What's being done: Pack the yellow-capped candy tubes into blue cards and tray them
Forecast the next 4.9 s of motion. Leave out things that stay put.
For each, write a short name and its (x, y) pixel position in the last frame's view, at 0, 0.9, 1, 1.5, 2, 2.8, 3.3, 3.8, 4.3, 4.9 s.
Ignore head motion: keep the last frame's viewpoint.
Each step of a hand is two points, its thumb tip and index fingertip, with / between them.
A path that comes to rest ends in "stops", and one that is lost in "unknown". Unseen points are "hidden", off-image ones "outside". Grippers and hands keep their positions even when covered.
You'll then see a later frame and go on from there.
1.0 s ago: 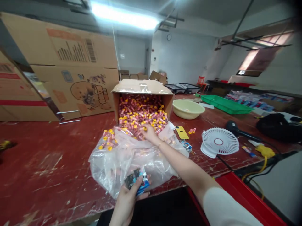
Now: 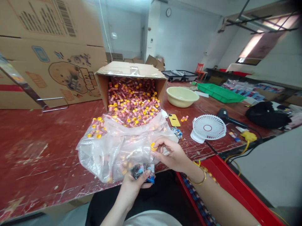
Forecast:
stack of blue cards: (143, 173) (142, 172) (142, 173) (143, 168) (145, 171) (149, 172) (155, 168) (148, 170) (133, 172) (140, 172)
yellow-capped candy tube: (155, 148) (151, 152) (152, 152) (153, 163) (156, 165) (202, 162) (233, 207) hidden hidden hidden
left hand: (151, 169)/(150, 169) (153, 171)/(148, 168) (151, 170)/(150, 169) (152, 163)/(154, 162) (157, 171)/(155, 165) (155, 164)/(158, 163) (164, 168)/(161, 164) (154, 163)/(155, 162) (139, 165)/(139, 164) (147, 169)/(147, 168)
right hand: (154, 154)/(154, 149) (151, 158)/(152, 153) (150, 154)/(153, 150) (148, 188)/(152, 163) (151, 185)/(156, 164) (193, 170)/(202, 156) (224, 211)/(235, 205) (195, 175)/(202, 164) (128, 118)/(129, 116) (159, 142)/(158, 139)

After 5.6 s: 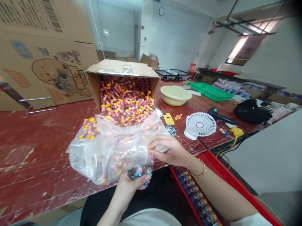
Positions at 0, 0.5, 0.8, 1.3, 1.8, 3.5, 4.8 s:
stack of blue cards: (140, 175) (137, 174) (136, 169) (139, 173) (138, 172) (125, 173) (134, 173)
yellow-capped candy tube: (151, 154) (145, 162) (146, 168) (149, 167) (149, 166) hidden hidden
left hand: (151, 174)/(146, 170) (146, 165)/(148, 165) (145, 161)/(149, 163) (150, 170)/(151, 168) (150, 170)/(150, 167) (132, 167)/(136, 167) (145, 169)/(144, 167)
right hand: (153, 153)/(149, 152) (148, 157)/(149, 157) (140, 191)/(146, 165) (146, 186)/(149, 166) (145, 186)/(148, 165) unknown

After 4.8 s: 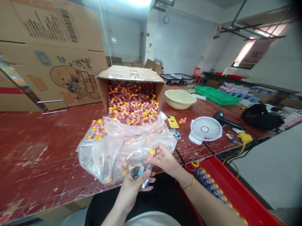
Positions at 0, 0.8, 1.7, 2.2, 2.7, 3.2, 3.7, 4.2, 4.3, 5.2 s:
stack of blue cards: (140, 174) (142, 174) (159, 172) (155, 172) (136, 174) (139, 173) (143, 173) (142, 175) (142, 175) (139, 170)
yellow-capped candy tube: (151, 156) (152, 167) outside hidden hidden hidden hidden hidden hidden hidden
yellow-capped candy tube: hidden hidden hidden hidden hidden (157, 138) (158, 149) (153, 151) (153, 151) (148, 168)
left hand: (151, 170)/(150, 168) (153, 169)/(154, 167) (165, 171)/(164, 170) (161, 170)/(159, 168) (142, 168)/(139, 165) (146, 168)/(146, 168) (154, 172)/(150, 170) (153, 173)/(150, 172) (153, 173)/(150, 171) (148, 163)/(149, 162)
right hand: (150, 161)/(154, 154) (148, 185)/(150, 165) outside/(252, 225) (212, 196)/(219, 183) (137, 116)/(137, 114) (151, 140)/(151, 136) (154, 155)/(158, 150) (150, 159)/(153, 153) (150, 160)/(153, 153) (144, 193)/(147, 164)

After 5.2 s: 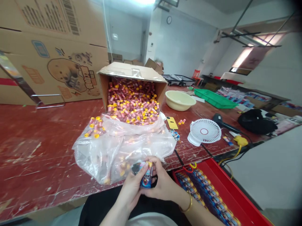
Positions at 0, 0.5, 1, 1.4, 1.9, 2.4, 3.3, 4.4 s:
stack of blue cards: (139, 171) (141, 173) (141, 171) (144, 169) (161, 175) (159, 174) (141, 173) (145, 168)
yellow-capped candy tube: (149, 169) (154, 170) (154, 169) (156, 166) outside hidden hidden hidden
yellow-capped candy tube: hidden hidden hidden hidden hidden hidden (160, 118) (155, 167)
left hand: (149, 164)/(150, 163) (154, 170)/(153, 168) (154, 170)/(152, 166) (154, 166)/(154, 164) (171, 174)/(169, 171) (169, 174)/(165, 170) (149, 167)/(148, 167) (156, 165)/(157, 163)
right hand: (144, 195)/(147, 165) (150, 188)/(153, 168) (149, 186)/(153, 167) (153, 184)/(157, 161) outside outside/(252, 217) (158, 119)/(155, 118) (149, 194)/(155, 166)

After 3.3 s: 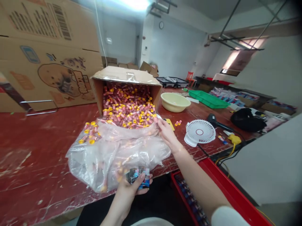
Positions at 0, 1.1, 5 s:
stack of blue cards: (138, 177) (142, 172) hidden
yellow-capped candy tube: (156, 120) (153, 170) hidden
left hand: (146, 171)/(146, 170) (153, 168)/(154, 166) unknown
right hand: (154, 121)/(151, 120) (147, 198)/(152, 169) unknown

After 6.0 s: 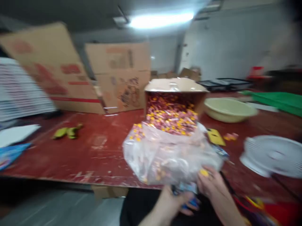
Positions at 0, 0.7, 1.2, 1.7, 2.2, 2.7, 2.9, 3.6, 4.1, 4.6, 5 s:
stack of blue cards: (185, 193) (188, 192) (189, 190) (190, 186) (190, 184) (198, 191) (199, 193) (193, 193) (175, 183) (182, 187) (181, 187)
yellow-capped candy tube: (203, 175) (206, 166) (198, 181) (200, 185) (204, 186) outside hidden hidden hidden hidden hidden
yellow-capped candy tube: hidden hidden hidden hidden hidden hidden hidden hidden hidden (199, 160) (191, 170)
left hand: (195, 194)/(194, 191) (203, 198)/(194, 193) (198, 185)/(199, 186) (202, 190)/(202, 188) (203, 188)/(201, 185) (210, 194)/(206, 188) (213, 197)/(209, 192) (203, 189)/(203, 188) (182, 177)/(183, 179) (194, 187)/(189, 186) (193, 185)/(193, 186)
right hand: (204, 174)/(205, 168) (205, 174)/(207, 168) (199, 197)/(198, 179) (194, 205)/(200, 183) (198, 204)/(204, 182) unknown

